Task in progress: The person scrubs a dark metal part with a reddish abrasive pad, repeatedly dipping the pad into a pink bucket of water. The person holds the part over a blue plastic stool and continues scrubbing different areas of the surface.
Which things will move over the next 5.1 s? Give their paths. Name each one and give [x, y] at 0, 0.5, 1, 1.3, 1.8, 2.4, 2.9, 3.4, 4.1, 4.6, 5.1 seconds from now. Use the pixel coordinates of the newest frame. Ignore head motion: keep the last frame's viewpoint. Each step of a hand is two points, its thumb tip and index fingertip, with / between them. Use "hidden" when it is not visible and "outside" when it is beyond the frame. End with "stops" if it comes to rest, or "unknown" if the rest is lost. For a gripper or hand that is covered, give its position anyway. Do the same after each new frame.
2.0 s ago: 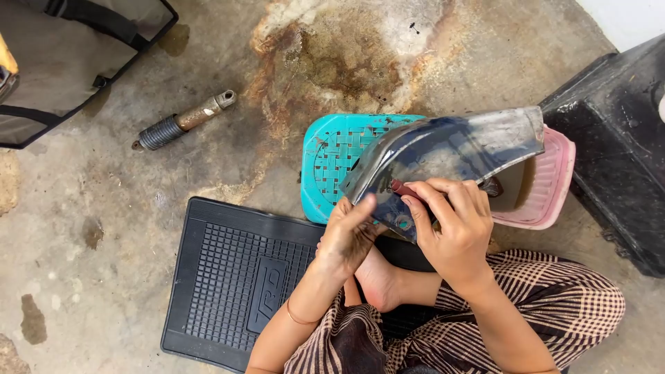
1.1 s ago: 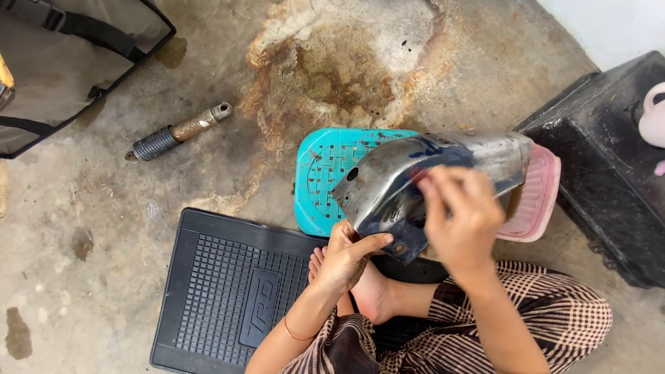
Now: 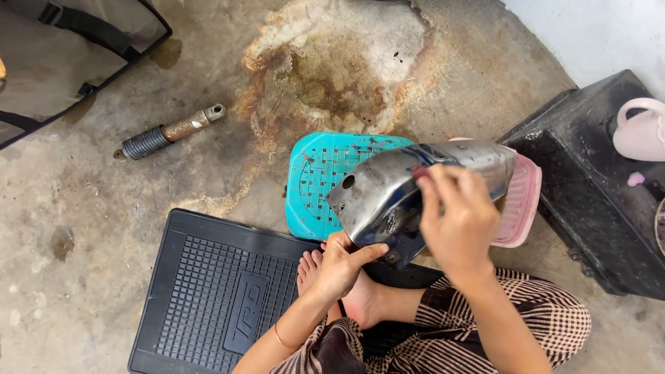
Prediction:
reddish abrasive pad: [420, 172] [425, 171] [427, 173] [396, 199] [389, 204] [390, 205] [422, 173] [429, 164] [398, 192] [402, 191] [434, 161]
left hand: [385, 248]/[382, 237] [380, 247]/[379, 240] [357, 215]/[350, 237] [353, 205]/[352, 229] [352, 205]/[350, 227] [350, 209]/[347, 230] [352, 214]/[358, 229] [351, 221]/[358, 234] [356, 217]/[356, 235] [356, 221]/[357, 239] [348, 214]/[362, 223]
right hand: [421, 176]/[429, 173] [426, 173]/[435, 169] [432, 175]/[438, 168] [400, 204]/[405, 197] [389, 210]/[396, 205] [388, 209]/[393, 205] [423, 177]/[431, 172] [432, 167]/[439, 164] [402, 196]/[405, 191] [403, 197]/[406, 193] [437, 166]/[444, 159]

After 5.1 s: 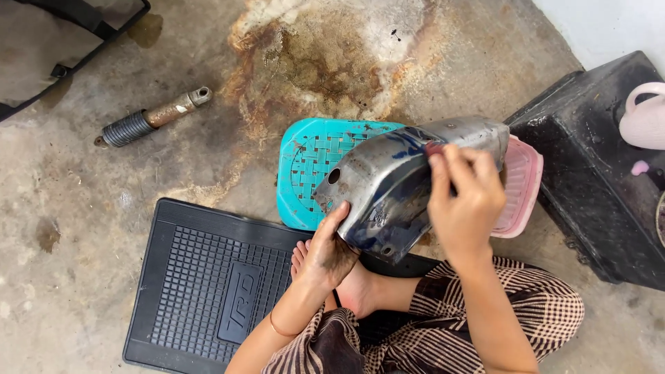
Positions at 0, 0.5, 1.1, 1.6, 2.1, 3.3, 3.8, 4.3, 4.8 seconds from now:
reddish abrasive pad: [433, 150] [427, 149] [417, 166] [431, 151] [403, 175] [422, 157] [372, 204] [379, 209] [388, 192]
left hand: [342, 204]/[356, 213] [345, 204]/[356, 216] [361, 214]/[359, 237] [355, 211]/[355, 230] [355, 213]/[354, 234] [344, 198]/[360, 210] [337, 187]/[356, 193] [334, 181]/[352, 184] [335, 182]/[353, 186]
right hand: [437, 155]/[444, 148] [431, 152]/[437, 151] [420, 172]/[425, 170] [436, 152]/[440, 146] [405, 179]/[408, 178] [426, 161]/[430, 153] [373, 207]/[377, 205] [379, 212]/[386, 206] [394, 194]/[395, 194]

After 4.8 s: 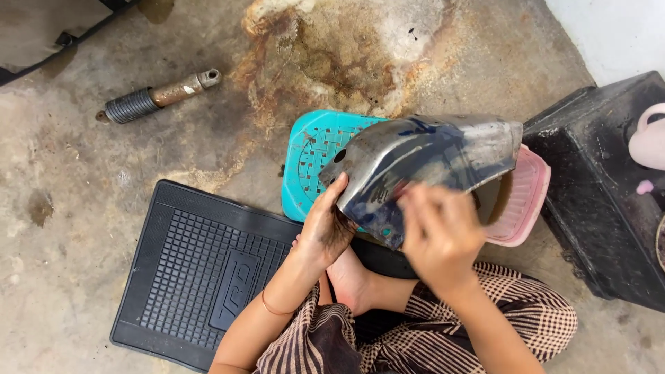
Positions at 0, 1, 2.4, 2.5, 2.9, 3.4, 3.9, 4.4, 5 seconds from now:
reddish abrasive pad: [402, 191] [450, 166] [512, 182] [501, 185] [481, 199] [475, 199] [508, 191] [450, 175] [428, 181]
left hand: [345, 177]/[362, 183] [350, 189]/[364, 203] [349, 185]/[364, 188] [347, 185]/[362, 187] [348, 183]/[364, 184] [343, 180]/[359, 178] [345, 181]/[360, 187] [354, 200]/[370, 205] [352, 195]/[364, 210]
right hand: [408, 194]/[409, 193] [451, 167]/[456, 165] [511, 187]/[517, 183] [499, 192]/[500, 189] [480, 202]/[479, 199] [479, 206]/[476, 201] [510, 194]/[509, 183] [455, 177]/[459, 177] [435, 181]/[436, 181]

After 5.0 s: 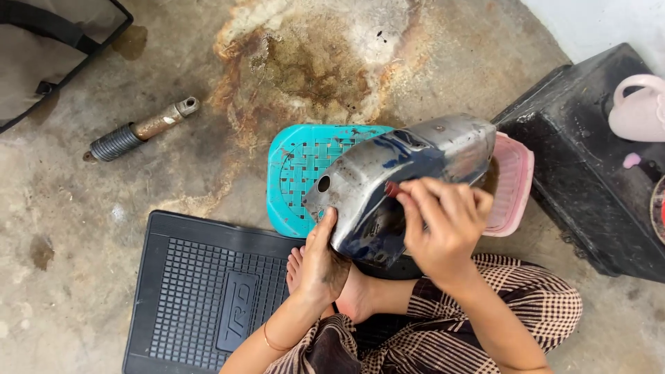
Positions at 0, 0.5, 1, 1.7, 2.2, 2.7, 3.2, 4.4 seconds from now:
reddish abrasive pad: [393, 189] [383, 191] [396, 181] [426, 167] [408, 175] [394, 186] [377, 199] [391, 185]
left hand: [327, 209]/[341, 222] [324, 208]/[336, 225] [328, 206]/[343, 217] [334, 209]/[337, 240] [331, 208]/[338, 232] [333, 208]/[335, 241] [330, 204]/[333, 234] [331, 207]/[338, 229]
right hand: [400, 188]/[401, 188] [391, 190]/[391, 187] [400, 182]/[404, 184] [430, 167]/[431, 168] [408, 176]/[410, 176] [397, 188]/[401, 186] [379, 202]/[384, 197] [395, 184]/[397, 184]

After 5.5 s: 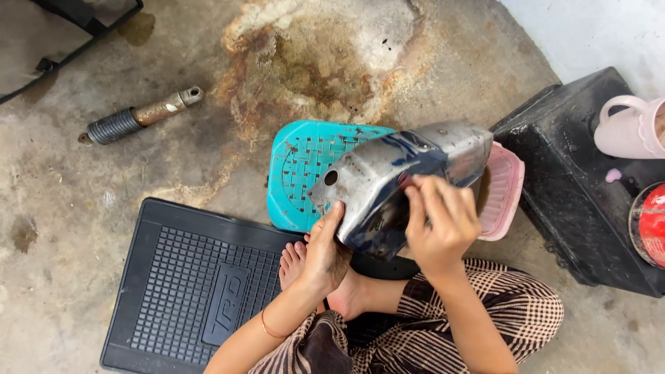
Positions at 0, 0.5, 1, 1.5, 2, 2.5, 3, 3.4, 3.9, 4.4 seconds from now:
curved dark blue and silver metal part: [395, 179] [398, 176] [401, 178] [402, 178] [394, 180] [393, 179] [395, 175] [395, 166] [392, 172] [398, 165]
reddish abrasive pad: [407, 182] [399, 191] [388, 202] [383, 201] [404, 183] [412, 164] [401, 174] [380, 185] [406, 162] [374, 206]
left hand: [340, 198]/[343, 224] [338, 198]/[342, 223] [342, 203]/[347, 230] [344, 205]/[349, 230] [338, 199]/[346, 223] [330, 192]/[344, 204] [332, 193]/[348, 199] [327, 193]/[345, 195] [333, 198]/[352, 202] [337, 191]/[347, 218]
right hand: [409, 181]/[411, 180] [400, 188]/[403, 189] [389, 201]/[393, 200] [386, 203]/[391, 201] [410, 183]/[410, 184] [422, 161]/[421, 160] [408, 171]/[407, 171] [388, 182]/[386, 184] [415, 159]/[411, 154] [382, 201]/[380, 203]

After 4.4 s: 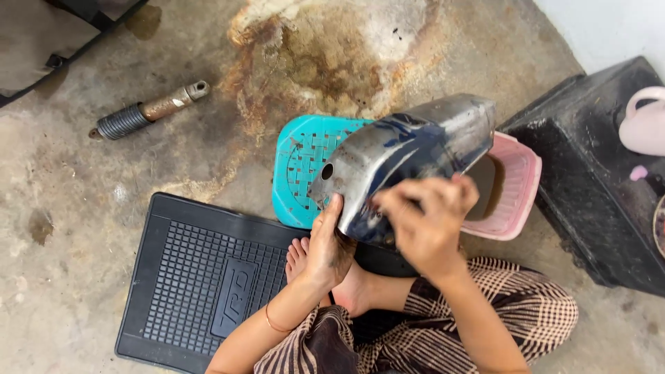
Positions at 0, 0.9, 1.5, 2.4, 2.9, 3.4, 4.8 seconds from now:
curved dark blue and silver metal part: [401, 161] [399, 177] [400, 173] [389, 153] [396, 149] [394, 151] [365, 166]
reddish abrasive pad: [375, 204] [410, 160] [412, 163] [445, 133] [356, 200] [402, 163] [398, 146]
left hand: [338, 188]/[348, 215] [359, 209]/[370, 224] [347, 200]/[362, 218] [315, 158]/[333, 164] [318, 159]/[333, 163] [314, 156]/[330, 159] [266, 211]/[293, 189]
right hand: [383, 199]/[381, 201] [421, 159]/[417, 162] [421, 163]/[421, 159] [453, 141]/[453, 131] [373, 200]/[364, 203] [418, 167]/[407, 166] [384, 167]/[385, 161]

